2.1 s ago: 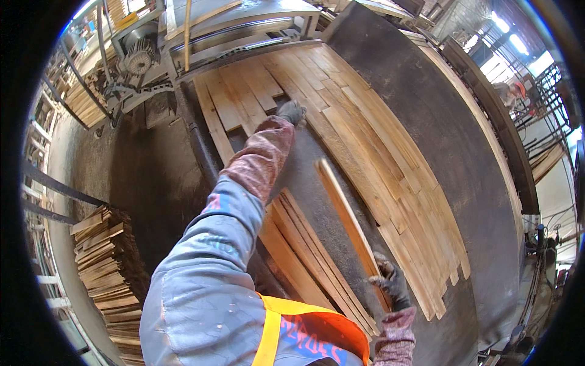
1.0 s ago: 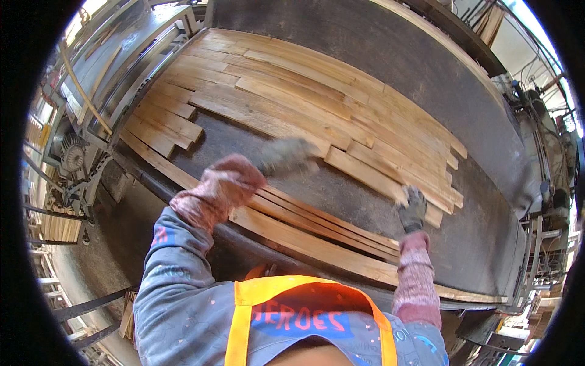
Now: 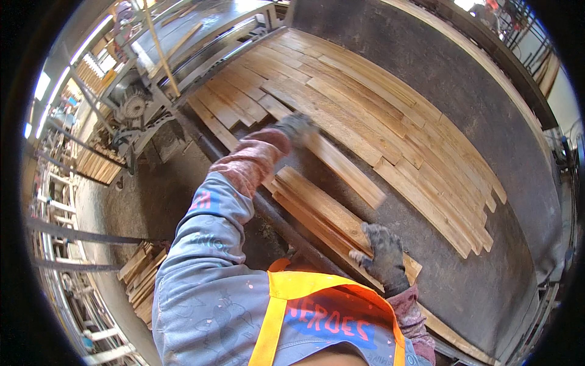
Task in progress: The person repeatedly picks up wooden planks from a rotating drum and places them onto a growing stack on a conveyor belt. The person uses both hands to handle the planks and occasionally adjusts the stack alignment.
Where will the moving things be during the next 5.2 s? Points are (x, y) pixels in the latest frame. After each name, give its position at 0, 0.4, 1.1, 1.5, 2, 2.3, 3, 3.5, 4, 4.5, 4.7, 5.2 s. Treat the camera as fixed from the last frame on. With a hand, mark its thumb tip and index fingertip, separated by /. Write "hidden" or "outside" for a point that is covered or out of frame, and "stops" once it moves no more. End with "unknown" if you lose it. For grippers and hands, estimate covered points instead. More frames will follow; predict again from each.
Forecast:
wooden plank: (343, 215) (351, 224) (428, 230) (431, 232) (431, 232) (431, 232) (431, 232) (431, 232) (431, 232) hidden hidden hidden
wooden plank: hidden hidden (348, 219) (327, 166) (328, 163) (328, 163) (328, 163) (328, 163) (328, 163) hidden hidden hidden
wooden plank: hidden hidden hidden (353, 228) (350, 233) (356, 236) (432, 262) (433, 256) (433, 256) hidden hidden hidden
wooden plank: hidden hidden (338, 245) (338, 245) (338, 245) (357, 257) (350, 240) (332, 243) (288, 177) (298, 181) (287, 173) hidden
left hand: (308, 141)/(315, 131) (298, 131)/(308, 115) (361, 233)/(377, 225) (315, 171)/(330, 155) (326, 249)/(350, 231) (344, 249)/(364, 226) (342, 246)/(356, 234) (332, 259)/(341, 248) (306, 242)/(313, 213) (252, 294)/(251, 276) (276, 307)/(271, 292) (283, 358)/(273, 350)
right hand: (353, 254)/(366, 226) (366, 263)/(376, 234) (426, 242)/(437, 231) (367, 265)/(382, 241) (368, 282)/(389, 253) (375, 283)/(385, 261) (409, 262)/(428, 243) (364, 295)/(376, 261) (329, 217)/(333, 193) (315, 199)/(315, 189) (308, 202)/(306, 174) (246, 328)/(231, 325)

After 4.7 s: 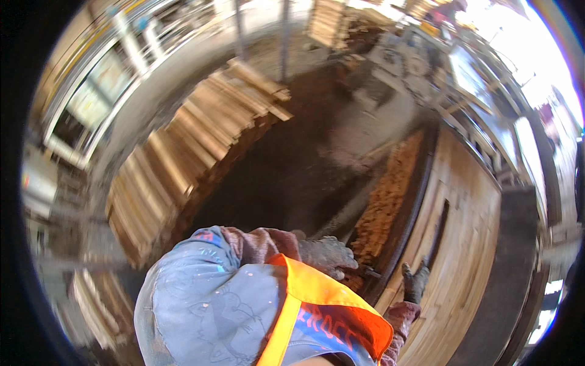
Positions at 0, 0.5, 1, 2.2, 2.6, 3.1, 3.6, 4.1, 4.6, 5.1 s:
bundle of wooden planks: hidden (147, 192) (147, 192) (148, 200) (141, 203) (147, 208) (152, 217) (155, 216) (154, 220) (160, 225)
left hand: (340, 276)/(354, 268) (246, 285)/(249, 270) (156, 262)/(157, 263) (156, 248)/(161, 247) (138, 243)/(144, 243) (147, 246)/(154, 246) (150, 255)/(159, 255) (151, 254)/(162, 256) (152, 255)/(161, 254) (156, 257)/(163, 258)
right hand: (406, 265)/(426, 257) (276, 239)/(272, 220) (195, 242)/(197, 240) (173, 200)/(180, 210) (170, 211)/(169, 222) (172, 224)/(179, 222) (178, 212)/(184, 218) unknown

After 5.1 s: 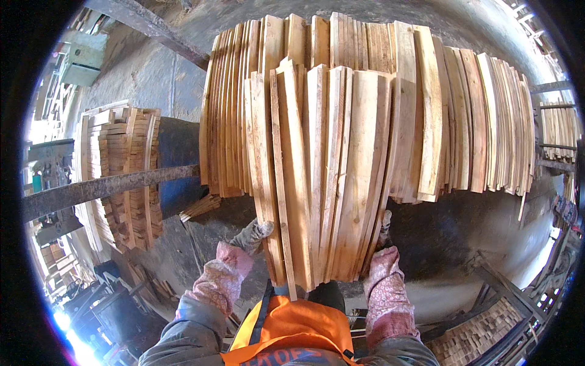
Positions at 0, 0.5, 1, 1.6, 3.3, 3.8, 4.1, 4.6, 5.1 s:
bundle of wooden planks: (318, 176) (318, 190) (345, 185) outside outside outside outside stops
left hand: (269, 224)/(275, 221) (252, 232)/(275, 231) (269, 265)/(277, 241) unknown
right hand: (377, 217)/(364, 219) (379, 222)/(366, 224) (397, 235)/(385, 238) outside outside outside outside outside outside

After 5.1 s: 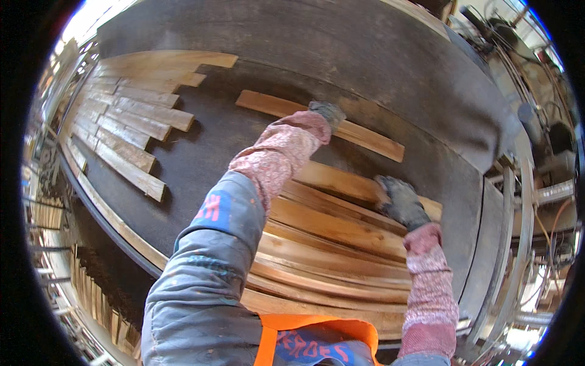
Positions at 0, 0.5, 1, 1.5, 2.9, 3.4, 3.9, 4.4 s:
wooden plank: (320, 124) (292, 96) (313, 84) stops
wooden plank: (366, 188) (402, 154) (425, 158) (427, 149) (449, 251) stops
wooden plank: hidden (342, 189) (342, 189) (347, 193) (431, 153) (421, 141) (456, 139) (441, 133)
wooden plank: hidden hidden hidden hidden (333, 187) (344, 196) (332, 192) (331, 155)
left hand: (334, 117)/(331, 113) (306, 95)/(309, 89) (294, 90)/(301, 72) (345, 200)/(367, 178) (343, 201)/(352, 177) (356, 209)/(369, 189) (346, 206)/(354, 183) (329, 169)/(338, 155)
right hand: (379, 206)/(380, 176) (433, 198)/(439, 174) (445, 186)/(455, 170) (418, 145)/(422, 131) (441, 161)/(437, 159) (433, 148)/(431, 150) (481, 147)/(475, 138) (448, 154)/(451, 126)

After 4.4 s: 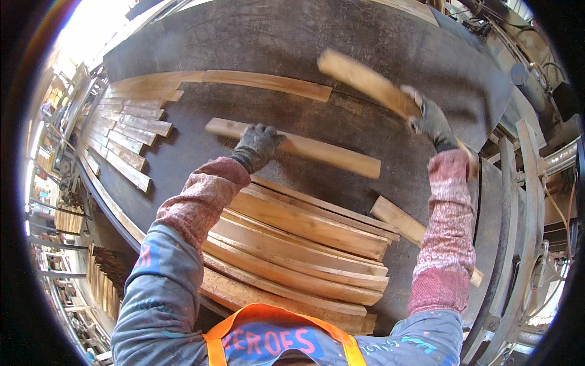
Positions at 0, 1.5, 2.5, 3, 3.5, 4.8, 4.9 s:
wooden plank: (425, 238) (425, 238) (425, 238) (425, 238) (422, 235) (357, 116) (357, 115)
wooden plank: (398, 101) (421, 174) (490, 170) stops
wooden plank: (294, 145) (400, 114) stops
wooden plank: hidden (301, 196) (302, 156) (313, 161) (302, 136) (228, 91) (233, 90)
left hand: (274, 152)/(283, 139) (303, 219)/(303, 192) (294, 156)/(297, 144) (314, 172)/(316, 140) (306, 142)/(315, 130) (272, 97)/(276, 82) (300, 108)/(307, 95)
right hand: (409, 122)/(407, 90) (438, 220)/(435, 200) (479, 174)/(484, 174) (469, 172)/(480, 164) (448, 255)/(461, 233) (368, 127)/(382, 117) (369, 130)/(379, 116)

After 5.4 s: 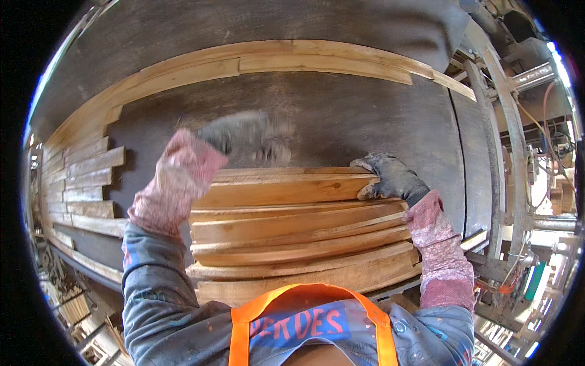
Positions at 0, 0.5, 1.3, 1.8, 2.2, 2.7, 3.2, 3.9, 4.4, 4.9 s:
wooden plank: (327, 66) (327, 66) (327, 66) (327, 66) (330, 64) (324, 84) (343, 66) (326, 63) stops
wooden plank: (288, 188) (305, 164) (395, 141) (373, 127) (361, 121) (399, 48) (437, 124) (284, 105) (190, 97) (205, 93)
wooden plank: hidden (303, 165) (316, 158) (316, 158) (316, 158) (316, 158) (316, 158) (300, 159) (318, 153) (370, 120)
left hand: (278, 151)/(287, 124) (257, 174)/(258, 139) (299, 143)/(298, 120) (325, 130)/(322, 99) (327, 133)/(323, 119) (323, 90)/(324, 75) (304, 83)/(303, 63) (263, 118)/(269, 89) (191, 101)/(191, 80) (234, 103)/(231, 70)
right hand: (362, 194)/(359, 165) (356, 158)/(353, 128) (418, 138)/(405, 128) (427, 117)/(417, 113) (350, 80)/(357, 58) (395, 55)/(394, 57) (433, 121)/(426, 116) (374, 165)/(372, 133) (395, 166)/(385, 134) (428, 147)/(424, 120)

